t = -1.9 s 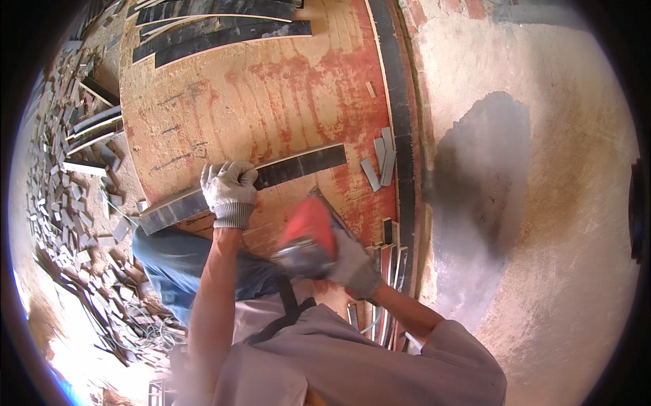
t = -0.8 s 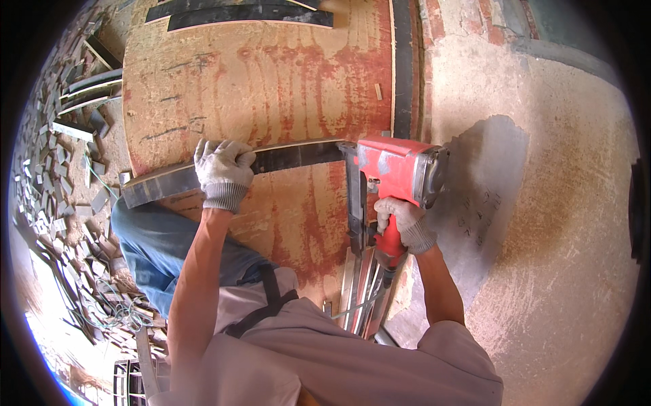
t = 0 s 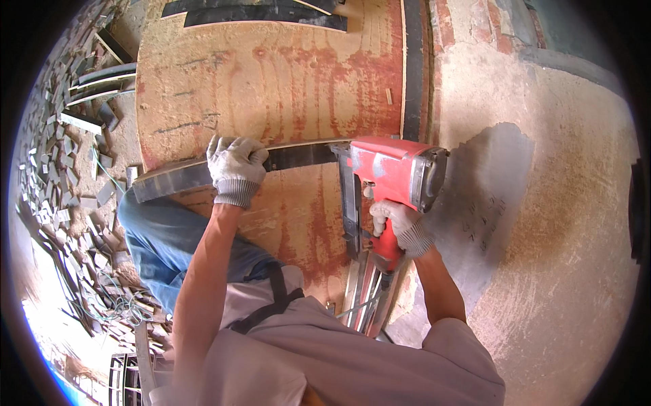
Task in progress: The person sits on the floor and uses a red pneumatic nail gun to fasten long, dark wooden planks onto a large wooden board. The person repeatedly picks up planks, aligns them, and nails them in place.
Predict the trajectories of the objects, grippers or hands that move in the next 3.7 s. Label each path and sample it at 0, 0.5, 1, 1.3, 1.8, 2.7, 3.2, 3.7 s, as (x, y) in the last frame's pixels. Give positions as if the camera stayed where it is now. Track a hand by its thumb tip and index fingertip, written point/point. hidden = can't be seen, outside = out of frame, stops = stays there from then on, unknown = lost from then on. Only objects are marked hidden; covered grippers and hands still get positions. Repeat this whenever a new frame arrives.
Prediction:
red pneumatic nail gun: (392, 177) (363, 173) (346, 176) (346, 175) (366, 184) (358, 193) (328, 199) (312, 203)
long dark wooden plank: (256, 159) (255, 160) (251, 162) (244, 163) (254, 157) (298, 155) (298, 154) (307, 146)
left hand: (262, 150)/(260, 152) (264, 150)/(260, 151) (256, 153)/(254, 150) (190, 152)/(166, 153) (152, 165)/(156, 172) (223, 196)/(212, 178) (230, 201)/(217, 181) (239, 199)/(222, 186)
right hand: (375, 205)/(376, 219) (348, 212)/(340, 204) (331, 209)/(326, 217) (332, 209)/(329, 220) (347, 217)/(347, 228) (337, 227)/(331, 223) (311, 235)/(313, 244) (297, 242)/(299, 242)

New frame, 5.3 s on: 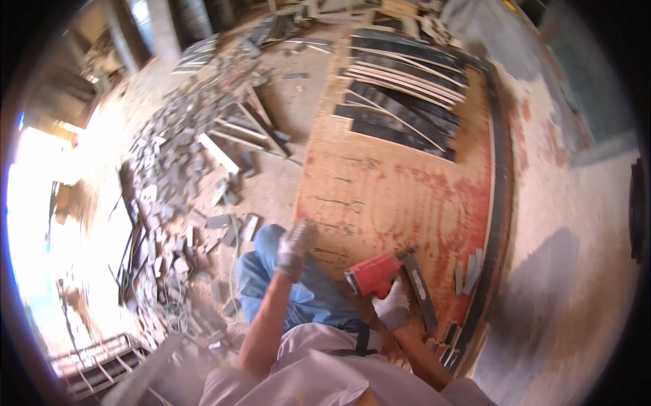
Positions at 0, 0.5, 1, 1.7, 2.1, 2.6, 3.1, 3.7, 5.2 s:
red pneumatic nail gun: (378, 276) (378, 274) (402, 289) (372, 276) hidden hidden hidden hidden hidden
long dark wooden plank: (264, 129) (264, 129) (264, 129) (264, 129) (264, 129) (241, 137) (212, 126) (220, 133) (217, 139)
long dark wooden plank: (219, 153) (219, 153) (219, 153) (219, 153) (219, 153) (219, 156) (224, 160) (228, 155) (229, 163)
long dark wooden plank: (244, 127) (244, 127) (244, 127) (244, 127) (244, 127) (244, 127) (244, 127) (244, 127) (257, 113)
left hand: (301, 231)/(307, 224) (271, 238)/(270, 232) (251, 259)/(252, 259) (209, 196)/(205, 199) (219, 167)/(209, 175) (224, 161)/(225, 163) (226, 162)/(233, 164) (229, 165)/(240, 160) (227, 169)/(237, 164)
right hand: (373, 298)/(401, 276) (376, 293)/(400, 271) (390, 310)/(403, 293) (320, 295)/(324, 298) (273, 152)/(280, 147) (268, 150)/(265, 142) (249, 155)/(249, 142) (237, 162)/(241, 156) (261, 123)/(263, 118)

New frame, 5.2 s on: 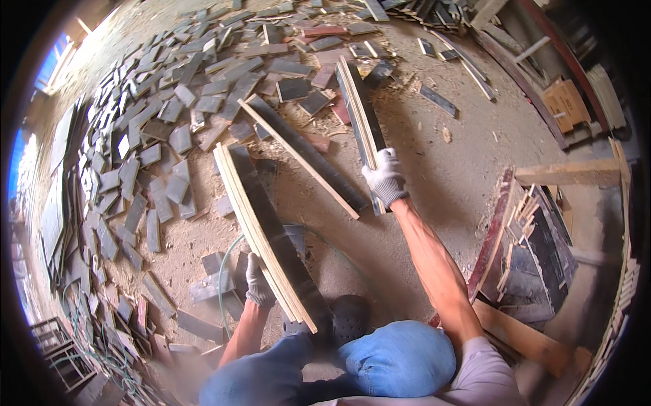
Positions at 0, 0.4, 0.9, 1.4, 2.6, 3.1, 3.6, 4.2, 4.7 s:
long dark wooden plank: (273, 235) (273, 235) (281, 229) (278, 217) (575, 79) (512, 44) (495, 52) (499, 56) hidden
long dark wooden plank: (258, 240) (259, 238) (266, 232) (263, 216) (570, 64) (510, 39) (494, 48) (499, 52) hidden
long dark wooden plank: (303, 154) (292, 148) (295, 193) (292, 213) (581, 83) (515, 45) (497, 54) (499, 59) hidden
long dark wooden plank: (360, 132) (301, 146) (306, 189) (302, 213) (574, 101) (514, 50) (496, 57) (499, 63) hidden
long dark wooden plank: (370, 127) (308, 142) (315, 185) (312, 208) (582, 102) (517, 52) (498, 59) (502, 66) hidden
flat dark wooden slat: hidden hidden hidden hidden (458, 48) (458, 48) (458, 48) (458, 48) (461, 74)
left hand: (249, 252)/(275, 245) (249, 248)/(269, 240) (252, 249)/(282, 237) (269, 235)/(289, 231) unknown
right hand: (366, 165)/(378, 159) (327, 194)/(339, 169) (318, 241)/(332, 209) (312, 253)/(322, 224) unknown

